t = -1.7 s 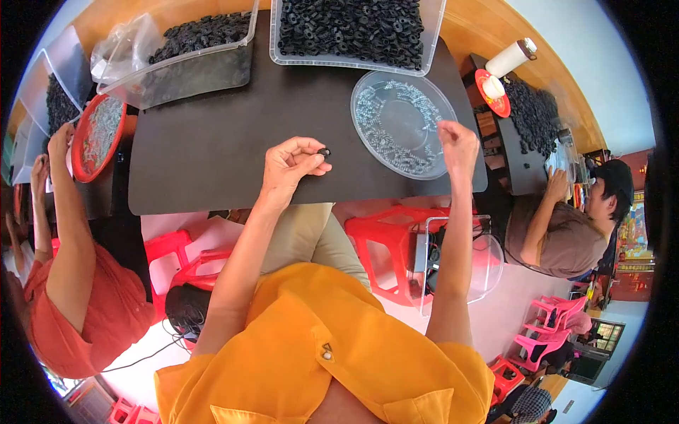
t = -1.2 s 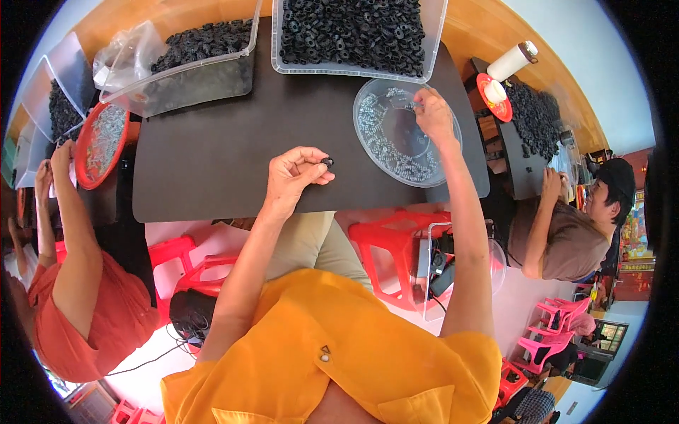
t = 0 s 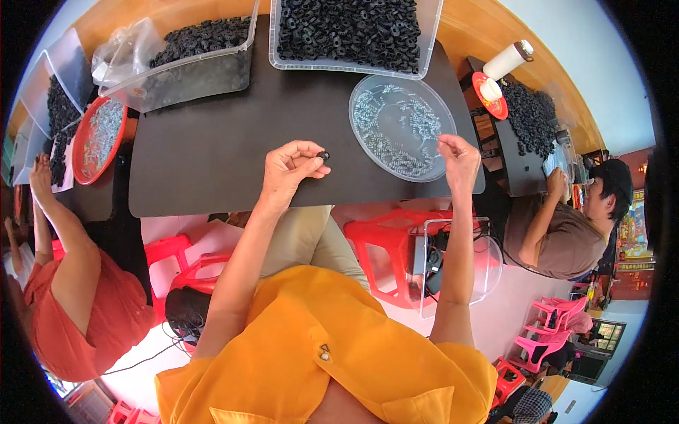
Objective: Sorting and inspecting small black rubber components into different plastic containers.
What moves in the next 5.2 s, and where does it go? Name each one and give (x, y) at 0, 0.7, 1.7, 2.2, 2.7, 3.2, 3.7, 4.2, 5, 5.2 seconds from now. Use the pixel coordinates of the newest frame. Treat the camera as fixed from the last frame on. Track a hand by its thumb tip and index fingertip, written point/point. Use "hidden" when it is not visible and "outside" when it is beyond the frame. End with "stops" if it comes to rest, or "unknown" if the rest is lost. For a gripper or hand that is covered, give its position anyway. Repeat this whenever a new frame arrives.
right hand: (440, 144)/(440, 138) (433, 118)/(429, 113) (441, 120)/(441, 114) (447, 139)/(445, 136) (405, 89)/(403, 86) (372, 49)/(373, 44) (360, 68)/(359, 70) (347, 150)/(341, 143) (343, 157)/(339, 152) (345, 159)/(340, 153)

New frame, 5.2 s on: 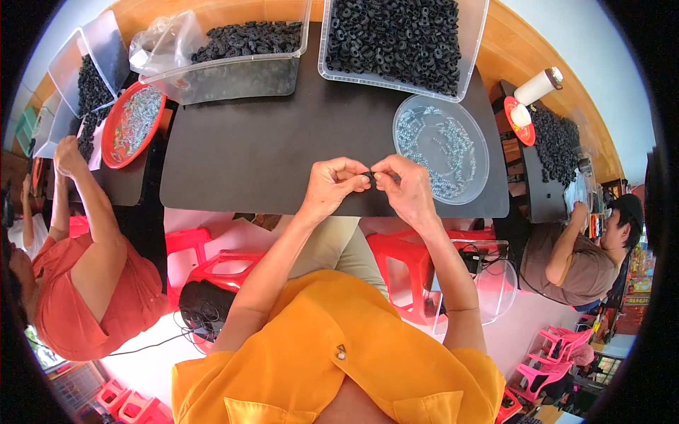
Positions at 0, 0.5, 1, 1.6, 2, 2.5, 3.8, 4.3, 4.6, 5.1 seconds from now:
small black ring-shaped part: (367, 175) (361, 170) (356, 166) (315, 110) (279, 65) hidden hidden hidden hidden hidden
left hand: (364, 177)/(365, 170) (360, 173)/(359, 168) (359, 165)/(357, 165) (352, 162)/(350, 163) (276, 66)/(273, 63) (326, 32)/(327, 25) (359, 183)/(357, 176) stops
right hand: (382, 174)/(378, 167) (376, 169)/(372, 161) (364, 177)/(363, 158) (358, 173)/(354, 156) (362, 193)/(369, 180) (360, 192)/(362, 187) (549, 419)/(532, 414) unknown

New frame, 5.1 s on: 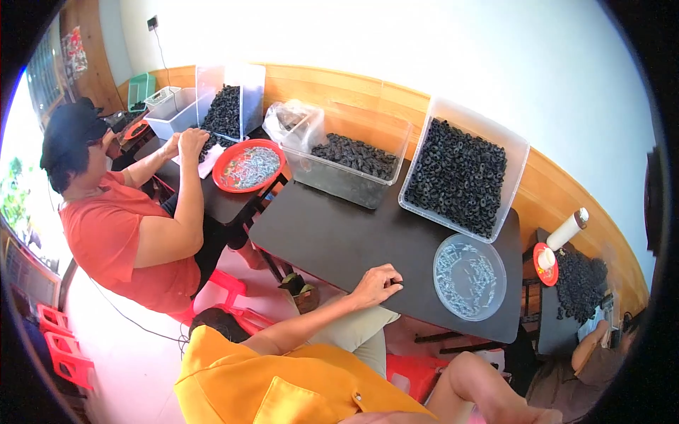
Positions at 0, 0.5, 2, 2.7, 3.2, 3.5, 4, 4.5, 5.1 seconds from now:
left hand: (399, 285)/(398, 280) (399, 288)/(397, 283) (393, 278)/(398, 270) (392, 271)/(396, 267) (396, 278)/(397, 274) stops
right hand: outside (508, 352)/(498, 344) (411, 283)/(412, 279) (405, 278)/(407, 274) (406, 283)/(406, 274) (403, 285)/(403, 272) (407, 279)/(405, 275) (441, 216)/(446, 216) (445, 222)/(446, 217)

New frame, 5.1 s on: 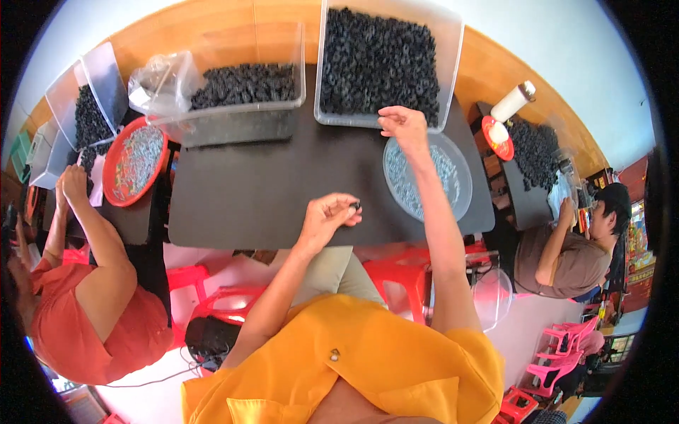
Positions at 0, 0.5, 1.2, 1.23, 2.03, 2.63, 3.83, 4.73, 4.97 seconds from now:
small black ring-shaped part: (355, 206) (355, 208) (356, 209) (356, 209) (355, 209) (357, 212) (353, 200) (278, 134) hidden
left hand: (352, 208)/(356, 201) (351, 211)/(355, 202) (352, 209)/(356, 203) (352, 209)/(355, 203) (351, 209)/(355, 204) (354, 215)/(357, 209) (349, 197)/(350, 196) (272, 133)/(271, 129) (237, 70)/(230, 64)
right hand: (381, 122)/(380, 115) (369, 209)/(368, 202) (369, 212)/(368, 204) (371, 210)/(369, 202) (374, 209)/(370, 203) (366, 214)/(367, 207) (353, 205)/(357, 192) (354, 213)/(358, 202) (351, 214)/(354, 206)

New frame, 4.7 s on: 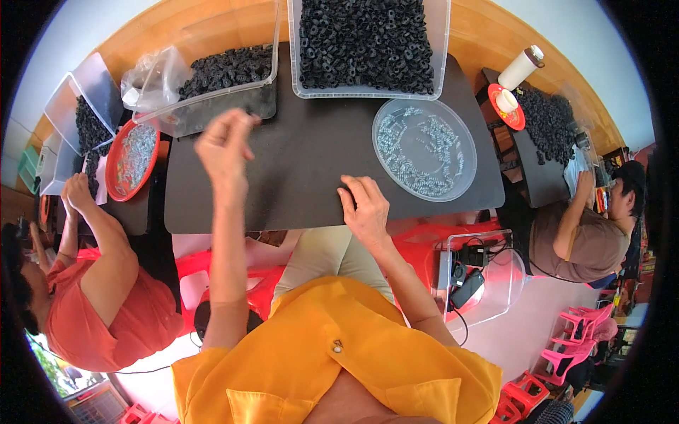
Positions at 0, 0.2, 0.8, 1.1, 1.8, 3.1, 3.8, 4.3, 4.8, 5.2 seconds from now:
small black ring-shaped part: hidden hidden hidden (360, 72) (335, 170) (341, 180) (341, 178) (341, 179) (339, 173) (336, 175)
left hand: (246, 115)/(246, 111) (208, 59)/(203, 55) (361, 77)/(365, 69) (357, 77)/(358, 68) (338, 172)/(345, 161) (342, 185)/(339, 174) (341, 184)/(337, 174) (342, 184)/(338, 176) (338, 181)/(338, 170) (335, 181)/(334, 168)
right hand: (344, 190)/(347, 178) (341, 192)/(343, 183) (340, 193)/(340, 188) (341, 198)/(342, 192) (422, 139)/(422, 136) (350, 182)/(348, 180) (380, 77)/(375, 75) (373, 81)/(376, 80) (366, 95)/(363, 93) (347, 171)/(343, 166)

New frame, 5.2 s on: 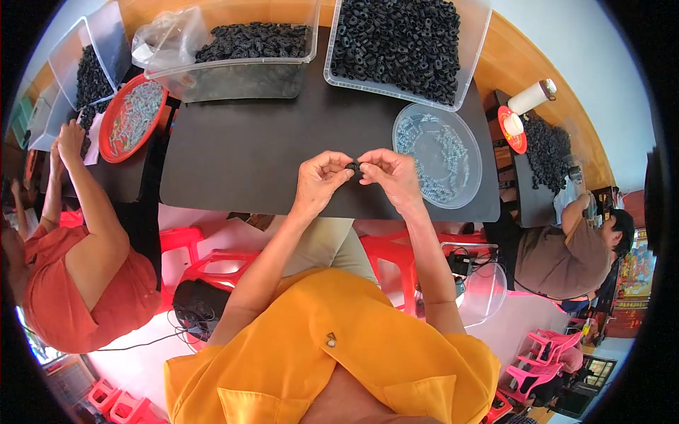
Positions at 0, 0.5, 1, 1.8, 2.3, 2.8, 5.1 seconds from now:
left hand: (349, 172)/(350, 160) (351, 174)/(353, 165) (350, 177)/(353, 168) (342, 166)/(339, 165) (334, 170)/(332, 161) (338, 170)/(334, 161) (347, 162)/(344, 124)
right hand: (365, 164)/(361, 159) (364, 168)/(363, 164) (365, 173)/(366, 169) (352, 177)/(346, 159) (345, 180)/(334, 159) (344, 181)/(336, 169) (523, 359)/(546, 354)

